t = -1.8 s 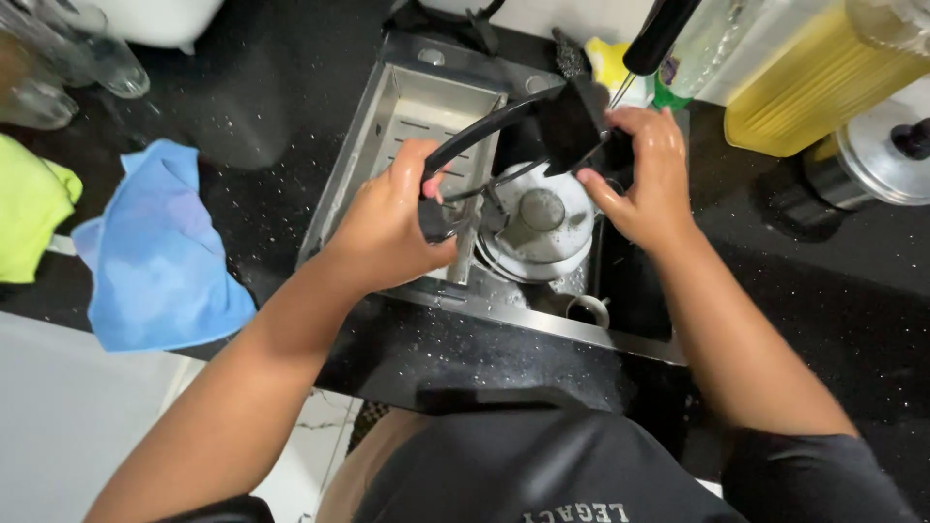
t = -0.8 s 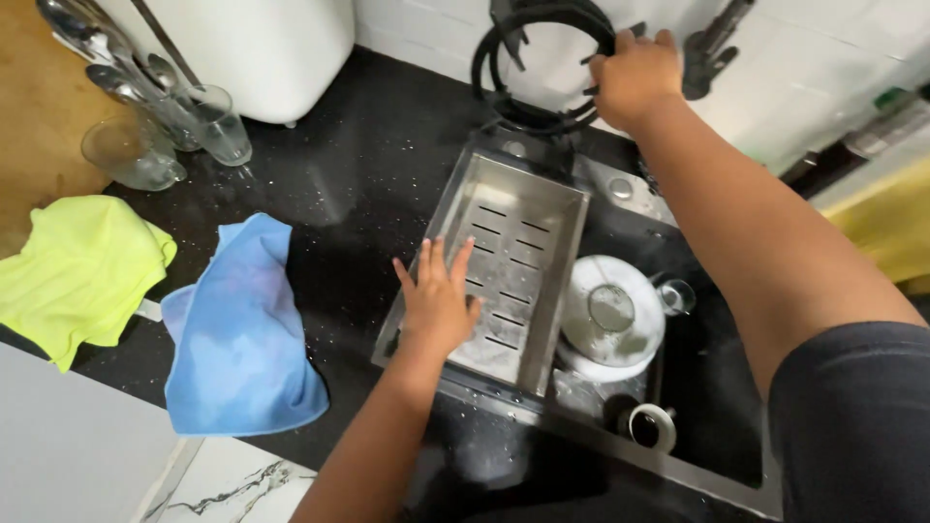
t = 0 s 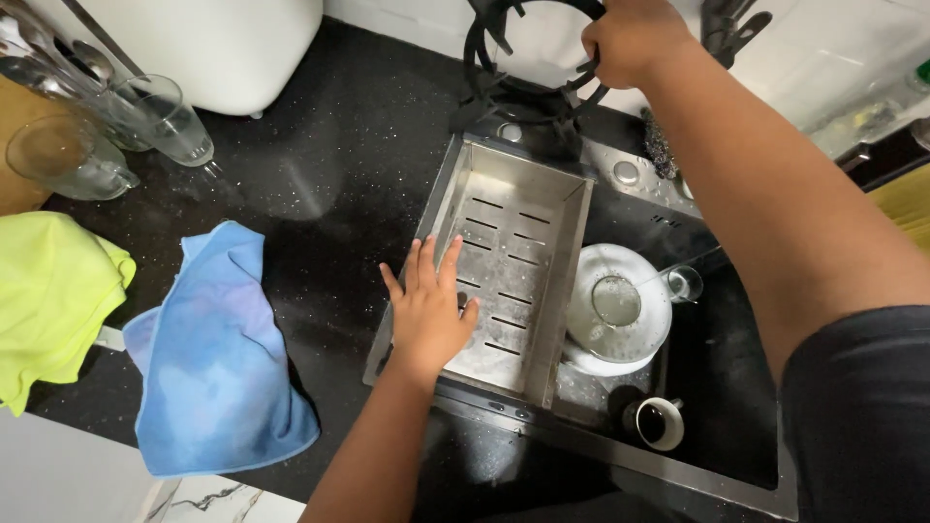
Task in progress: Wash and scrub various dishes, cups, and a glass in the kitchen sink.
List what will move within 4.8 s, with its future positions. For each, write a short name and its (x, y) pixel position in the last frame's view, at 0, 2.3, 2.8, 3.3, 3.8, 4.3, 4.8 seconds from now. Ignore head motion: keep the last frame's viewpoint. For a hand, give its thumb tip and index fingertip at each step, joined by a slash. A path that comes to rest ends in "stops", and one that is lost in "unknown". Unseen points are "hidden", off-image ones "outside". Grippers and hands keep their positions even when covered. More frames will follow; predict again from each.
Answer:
black round stove grate: (535, 55) hidden hidden (518, 71) (523, 56) hidden hidden
left hand: (475, 302)/(455, 238) (466, 299)/(453, 248) (465, 297)/(451, 249) (463, 296)/(450, 248) (458, 296)/(445, 247) (476, 298)/(469, 259) (456, 294)/(449, 261)

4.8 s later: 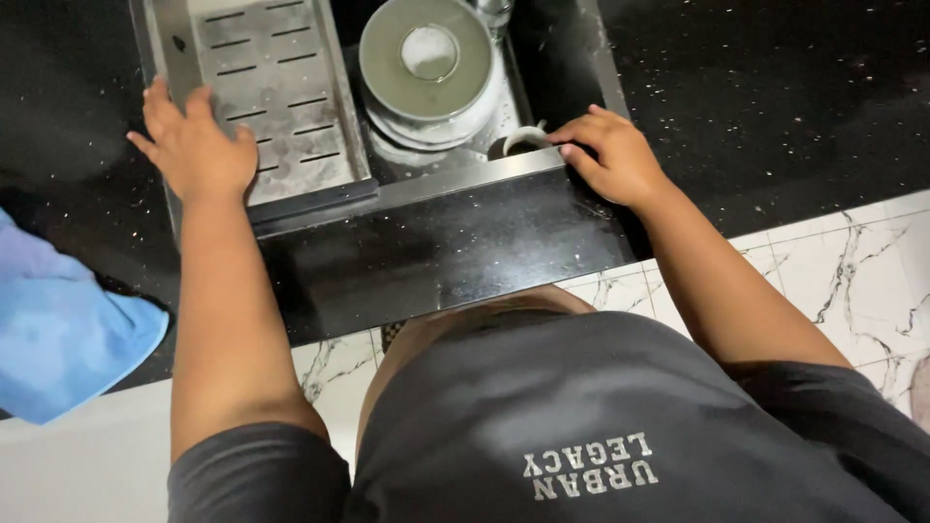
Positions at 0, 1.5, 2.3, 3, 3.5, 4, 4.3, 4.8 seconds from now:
white patterned teacup: (526, 144) (525, 185) (486, 78) (427, 32) (403, 52) (397, 40) (407, 58) (407, 53)
left hand: (242, 128)/(206, 92) (392, 73)/(367, 50) (402, 67)/(396, 46) (386, 68)/(377, 54) (349, 50)/(354, 41) (354, 51)/(349, 43) (365, 52)/(370, 49) (378, 46)/(373, 37)
right hand: (565, 148)/(553, 139) (529, 164)/(529, 167) (496, 79)/(494, 89) (449, 23)/(459, 16) (432, 51)/(424, 66) (450, 24)/(443, 39) (401, 19)/(403, 49) (436, 60)/(422, 75)

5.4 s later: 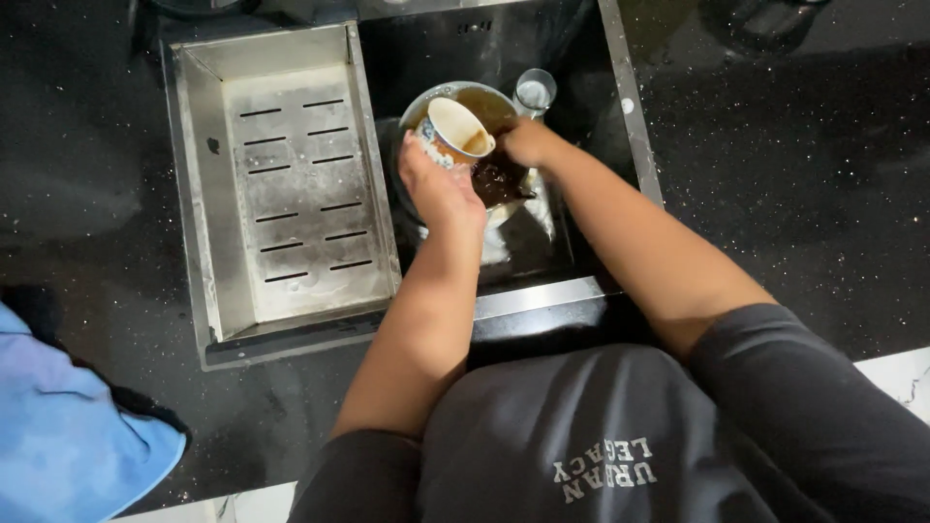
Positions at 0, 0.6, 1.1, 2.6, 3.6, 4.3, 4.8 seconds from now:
white patterned teacup: (452, 134) (451, 140) (455, 112) (463, 98) (478, 123) (464, 123) (477, 111)
yellow sponge: hidden hidden outside outside (509, 130) (502, 116) (493, 124)
left hand: (415, 138)/(409, 122) (409, 131)/(420, 122) (468, 107)/(413, 83) (410, 109)/(431, 85) (452, 91)/(447, 79) (440, 98)/(433, 87) (443, 96)/(435, 87)
right hand: (494, 138)/(486, 138) (457, 123)/(435, 112) (490, 102)/(477, 98) outside (490, 137)/(466, 108) (501, 120)/(483, 104) (477, 166)/(457, 114)

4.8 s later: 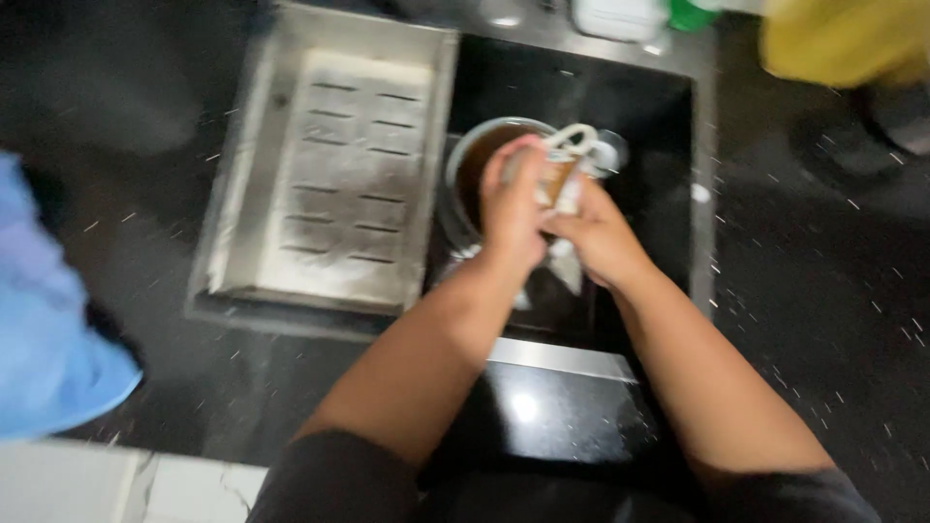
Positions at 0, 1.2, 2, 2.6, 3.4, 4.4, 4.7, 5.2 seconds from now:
white patterned teacup: (558, 174) (562, 169) (575, 171) (554, 163) (575, 163) (567, 189) (555, 184) (565, 192)
yellow sponge: (573, 193) (609, 153) (630, 139) (610, 142) (641, 145) (622, 155) (617, 164) (605, 168)
left hand: (531, 152)/(526, 141) (566, 155)/(555, 137) (568, 163)/(574, 148) (543, 153)/(553, 142) (537, 154)/(547, 139) (547, 160)/(574, 147) (518, 155)/(552, 146) (529, 150)/(541, 145)
right hand: (542, 225)/(538, 171) (590, 162)/(600, 136) (614, 165)/(614, 119) (568, 184)/(585, 130) (618, 164)/(635, 108) (641, 153)/(591, 120) (567, 218)/(591, 125) (586, 187)/(573, 170)

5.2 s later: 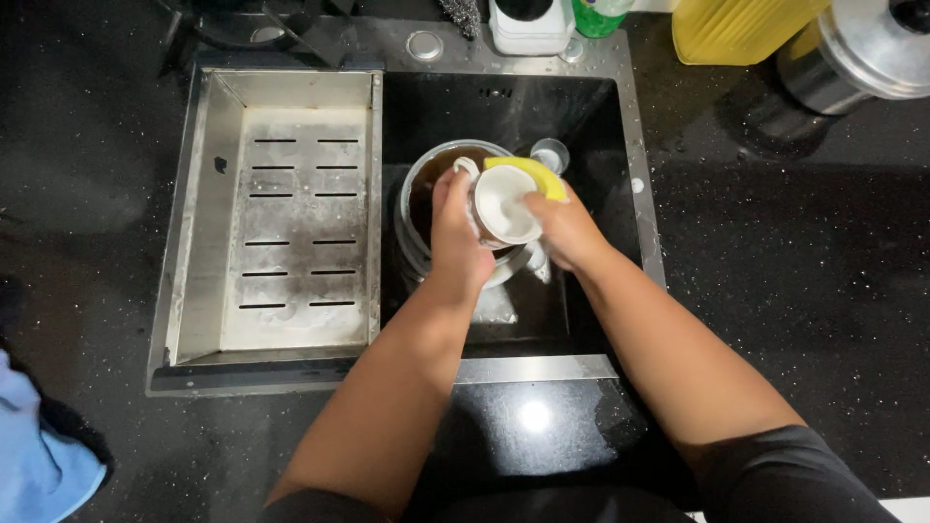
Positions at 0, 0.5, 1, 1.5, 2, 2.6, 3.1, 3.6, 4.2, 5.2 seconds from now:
white patterned teacup: (503, 203) (481, 192) (498, 199) (515, 191) (485, 173) (537, 233) (491, 178) (521, 168) (530, 207) (504, 188)
yellow sponge: (535, 176) (510, 187) (509, 232) (570, 162) (490, 182) (556, 174) (515, 157) (563, 137) (533, 159) (544, 169)
left hand: (460, 170)/(472, 162) (453, 164)/(474, 157) (479, 171)/(481, 171) (470, 164)/(514, 158) (499, 179)/(494, 165) (536, 190)/(535, 210) (485, 177)/(508, 166) (495, 168)/(525, 155) (488, 165)/(518, 161) (454, 165)/(491, 138)
right hand: (523, 196)/(509, 181) (485, 211)/(506, 159) (486, 250)/(480, 214) (541, 154)/(534, 154) (470, 240)/(461, 190) (534, 166)/(529, 176) (485, 210)/(467, 168) (559, 145)/(547, 119) (546, 158)/(525, 162) (546, 162)/(535, 122)

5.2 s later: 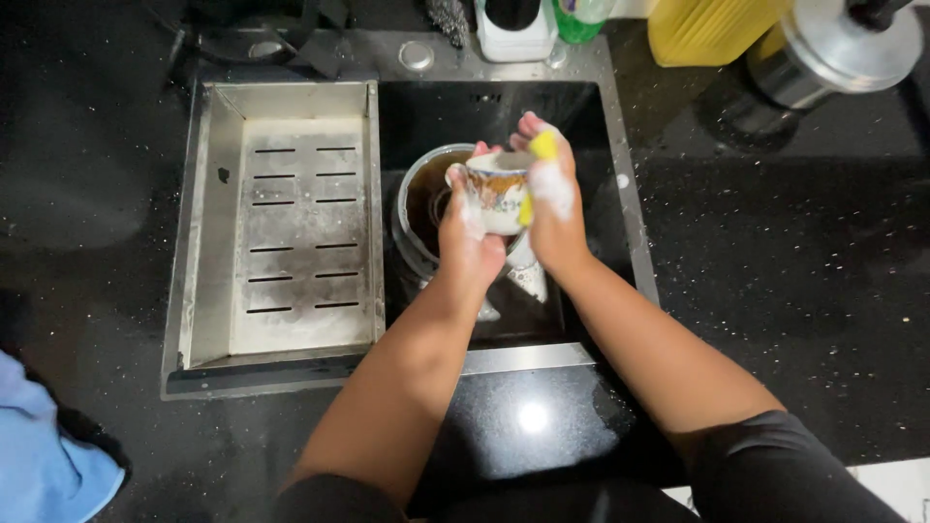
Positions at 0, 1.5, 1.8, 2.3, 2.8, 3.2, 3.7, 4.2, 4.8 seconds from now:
white patterned teacup: (500, 192) (500, 197) (491, 184) (491, 191) (482, 200) (486, 198) (483, 188) (472, 195) (474, 190)
yellow sponge: (539, 170) (551, 60) stops
left hand: (452, 172)/(485, 145) (470, 189)/(465, 180) (461, 183)/(457, 161) (471, 188)/(460, 164) (468, 187)/(455, 169) (467, 178)/(464, 165) (508, 172)/(492, 168) (463, 172)/(461, 171) (437, 156)/(438, 177)
right hand: (540, 164)/(528, 128) outside (461, 14)/(473, 1) (436, 56)/(450, 55) (465, 130)/(490, 133) (456, 144)/(467, 141) (449, 146)/(464, 154) (444, 143)/(461, 145) (439, 151)/(465, 185)

